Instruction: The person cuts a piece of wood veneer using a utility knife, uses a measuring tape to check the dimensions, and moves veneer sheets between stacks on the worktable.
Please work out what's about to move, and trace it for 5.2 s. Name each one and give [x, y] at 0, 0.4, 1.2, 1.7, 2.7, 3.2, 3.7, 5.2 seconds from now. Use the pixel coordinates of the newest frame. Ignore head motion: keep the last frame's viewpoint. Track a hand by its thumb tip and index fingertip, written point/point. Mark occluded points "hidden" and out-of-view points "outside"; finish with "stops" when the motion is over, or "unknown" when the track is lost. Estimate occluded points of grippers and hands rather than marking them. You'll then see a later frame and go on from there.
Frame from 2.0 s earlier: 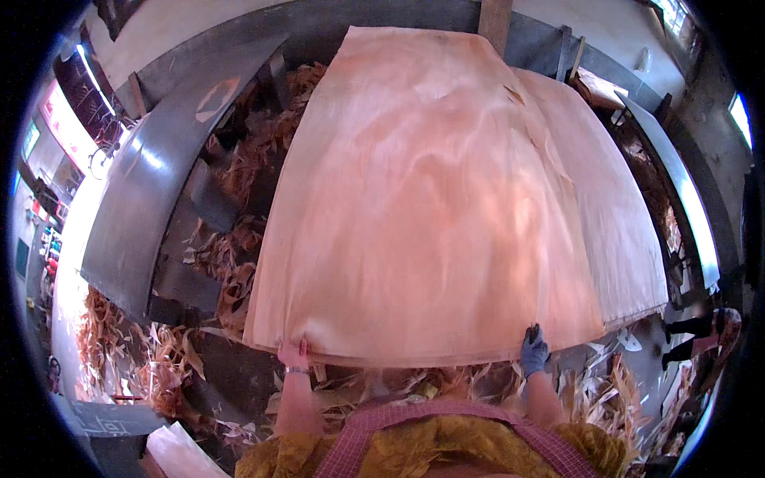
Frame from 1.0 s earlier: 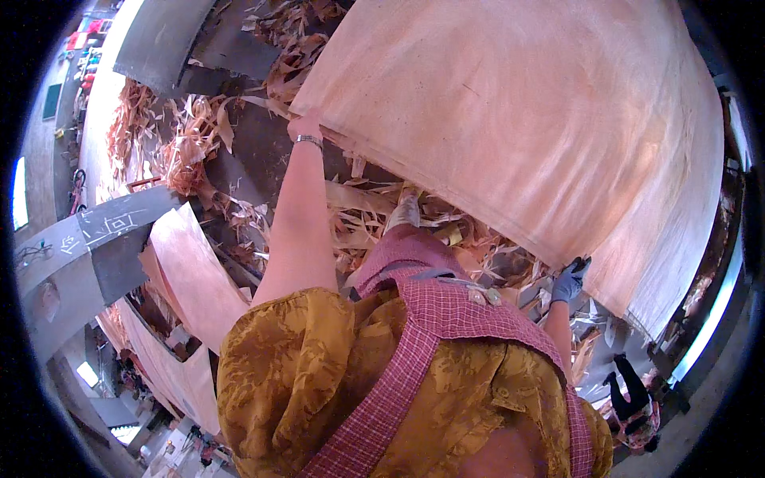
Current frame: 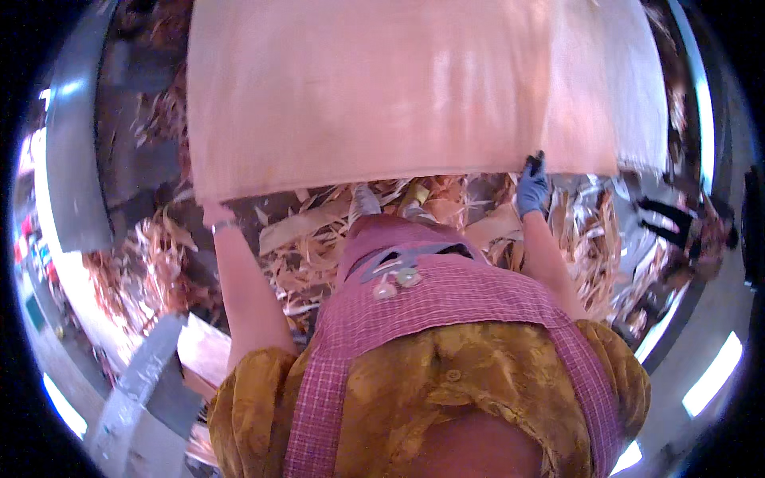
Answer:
large plain veneer sheet: [377, 84] [393, 63] outside outside outside outside outside hidden
long bamboo stick: hidden hidden [548, 188] [582, 204] outside outside outside [40, 210]
small utility knife: [539, 160] [535, 159] [546, 206] [572, 258] outside outside [238, 51] [67, 224]
left hand: [218, 187]/[213, 189] [359, 185]/[352, 147] [356, 183]/[350, 137] [348, 177]/[344, 135] [358, 165]/[356, 128] [269, 188]/[249, 166] [233, 282]/[223, 277] [130, 326]/[134, 326]
right hand: [529, 161]/[541, 151] [528, 161]/[540, 154] [540, 204]/[544, 206] [569, 253]/[569, 259] outside outside [226, 58]/[235, 71] [57, 218]/[61, 220]

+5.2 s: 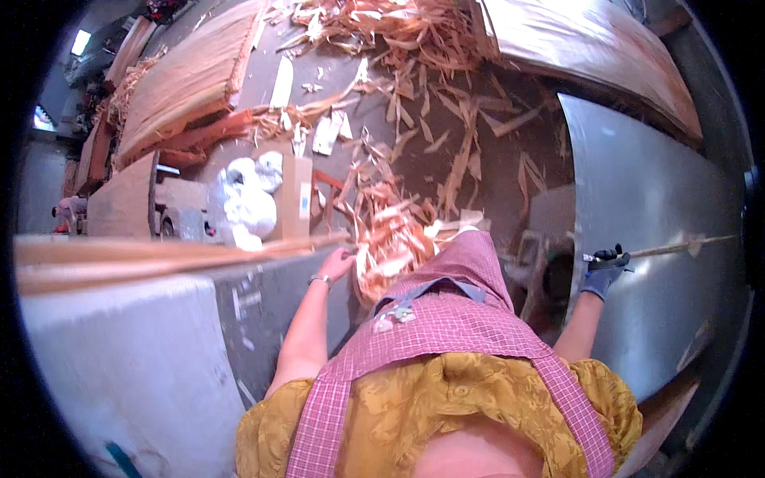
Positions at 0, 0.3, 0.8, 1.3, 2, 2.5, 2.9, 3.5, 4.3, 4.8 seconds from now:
long bamboo stick: [675, 247] [651, 97] outside outside outside outside outside outside outside outside
small utility knife: [604, 262] [615, 117] [568, 43] outside outside outside outside outside outside outside
left hand: [350, 263]/[346, 257] [347, 168]/[343, 167] [338, 156]/[345, 157] [333, 74]/[332, 77] outside outside outside outside outside outside
right hand: [629, 249]/[618, 239] [615, 105]/[604, 101] [570, 32]/[560, 33] outside outside outside outside outside outside outside

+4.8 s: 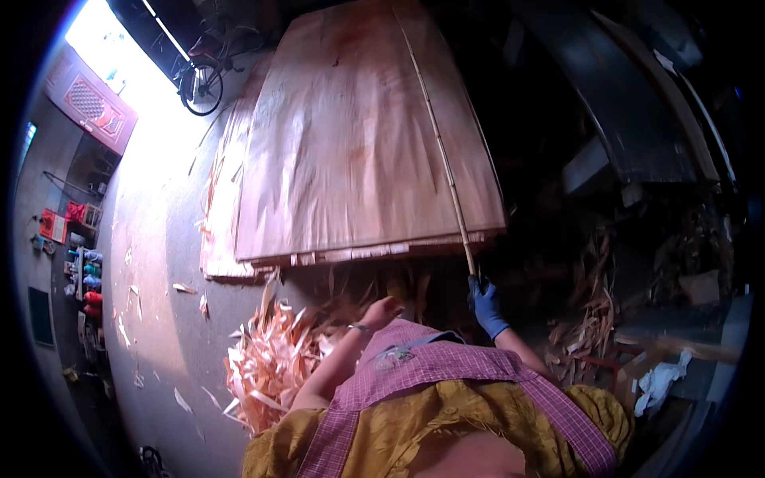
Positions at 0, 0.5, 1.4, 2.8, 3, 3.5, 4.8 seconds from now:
long bamboo stick: [440, 146] [398, 130] [386, 129] [488, 195] [541, 212] hidden hidden
small utility knife: [482, 280] [450, 219] [379, 183] [487, 152] [540, 164] [648, 189] [690, 173]
large veneer sheet with a hole: [359, 137] [359, 137] [356, 151] [369, 130] [400, 119] [531, 87] [602, 98]
left hand: [402, 308]/[401, 303] [415, 222]/[426, 233] [384, 250]/[374, 252] [326, 233]/[344, 235] [381, 213]/[382, 214] [607, 159]/[593, 153] [653, 166]/[652, 169]
right hand: [472, 277]/[472, 290] [450, 224]/[457, 218] [379, 184]/[382, 177] [471, 164]/[475, 165] [528, 174]/[532, 181] [642, 192]/[638, 193] [687, 172]/[686, 170]

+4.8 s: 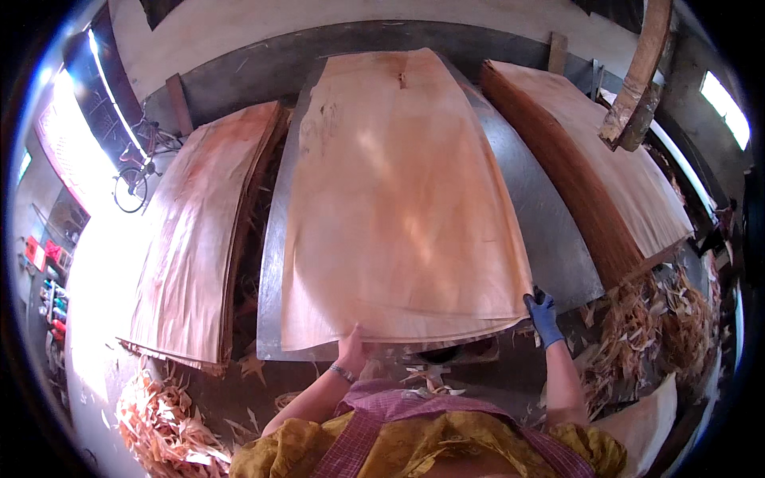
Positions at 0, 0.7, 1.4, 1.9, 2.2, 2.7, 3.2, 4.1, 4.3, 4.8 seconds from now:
small utility knife: [538, 294] [570, 274] [586, 270] [589, 275] [593, 268] [592, 281] [590, 294] [617, 405] [614, 439] [625, 443]
large veneer sheet with a hole: [394, 197] [436, 192] [489, 192] [509, 194] [514, 183] [508, 190] [506, 193] [543, 198] stops
small rectangular veneer sheet: [639, 430] [639, 430] [639, 430] [639, 430] [639, 430] [639, 430] [639, 430] [639, 430] [665, 414] [648, 418]
left hand: [356, 322]/[362, 325] [428, 315]/[430, 318] [445, 308]/[446, 313] [457, 314]/[458, 318] [461, 314]/[462, 318] [467, 313]/[466, 321] [472, 310]/[472, 318] [552, 331]/[545, 337] [577, 339]/[571, 342] [639, 397]/[631, 397]
right hand: [524, 296]/[526, 290] [563, 273]/[561, 280] [582, 266]/[578, 272] [584, 269]/[584, 278] [589, 263]/[588, 273] [598, 327]/[597, 333] [586, 295]/[584, 297] [613, 407]/[616, 412] [612, 440]/[615, 451] [626, 441]/[624, 444]

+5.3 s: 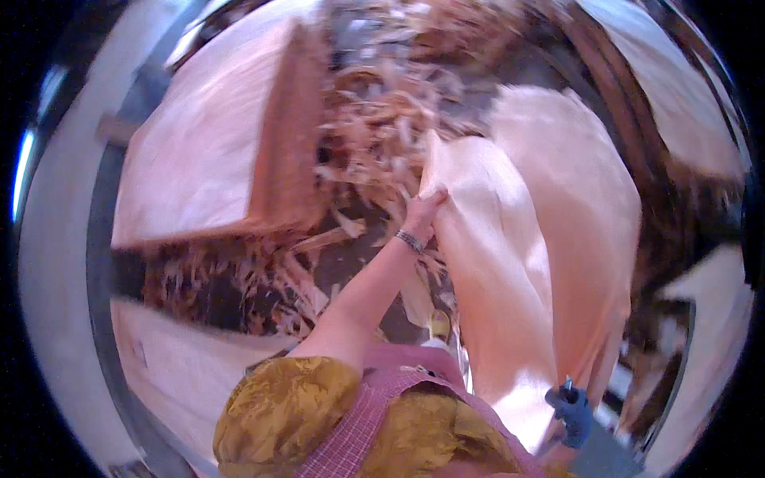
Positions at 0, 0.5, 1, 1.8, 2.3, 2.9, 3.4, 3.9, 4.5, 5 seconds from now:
small utility knife: [568, 386] [310, 167] [148, 178] [112, 304] [108, 360] [148, 342] [148, 319] [140, 323] [174, 362] [172, 342]
small rectangular veneer sheet: [496, 263] [186, 236] [135, 289] [120, 345] [123, 373] [188, 378] [196, 363] [209, 363] stops
left hand: [441, 190]/[439, 191] [146, 270]/[152, 260] [130, 335]/[133, 329] [131, 385]/[131, 388] [132, 393]/[133, 397] [234, 382]/[231, 378] [207, 362]/[211, 358] [201, 356]/[204, 361] [179, 358]/[181, 370] [184, 363]/[185, 375]
right hand: [552, 398]/[559, 393] [310, 187]/[318, 181] [151, 182]/[150, 177] [112, 299]/[111, 298] [108, 356]/[109, 357] [148, 341]/[146, 347] [149, 317]/[147, 324] [141, 321]/[140, 328] [171, 354]/[172, 358] [167, 335]/[169, 340]

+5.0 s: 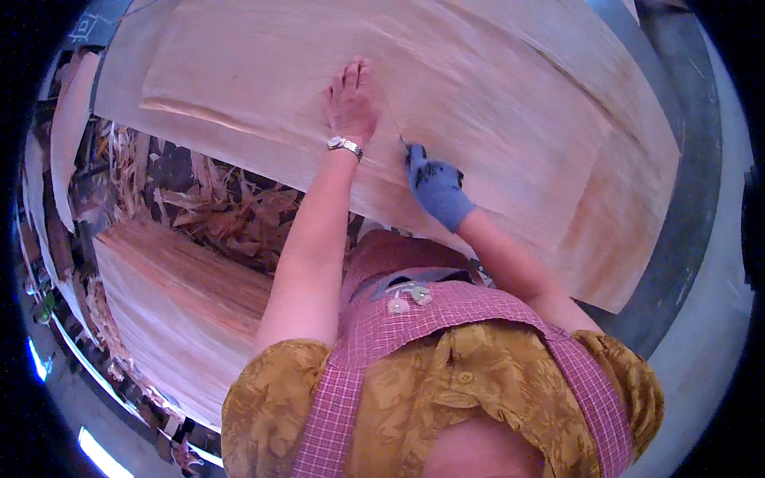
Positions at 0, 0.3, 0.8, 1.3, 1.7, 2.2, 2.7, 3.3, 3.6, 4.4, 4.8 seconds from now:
small utility knife: [405, 146] [420, 164] [549, 227] [415, 74] [411, 65] [549, 131] [558, 193] [522, 171] [484, 130] [482, 141] [481, 138]
small rectangular veneer sheet: [382, 102] [382, 102] [382, 102] [382, 102] [382, 102] [382, 102] [382, 102] [382, 102] [334, 54] [311, 103] [326, 32]
oval veneer patch: hidden hidden hidden [503, 155] [503, 155] [503, 155] [503, 155] [503, 155] [460, 115] [450, 158] [440, 124]
left hand: [366, 89]/[366, 62] [409, 107]/[411, 80] [402, 106]/[403, 82] [426, 118]/[420, 96] [426, 93]/[402, 53] [484, 106]/[491, 79] [553, 173]/[566, 156] [480, 85]/[478, 57] outside [300, 46]/[308, 34] outside
right hand: [416, 165]/[417, 153] [434, 184]/[436, 172] [556, 235]/[553, 229] [439, 82]/[433, 74] [408, 74]/[400, 72] [558, 142]/[560, 135] [558, 212]/[564, 199] [527, 182]/[530, 175] [488, 136]/[492, 130] [488, 147]/[495, 142] [487, 147]/[491, 141]

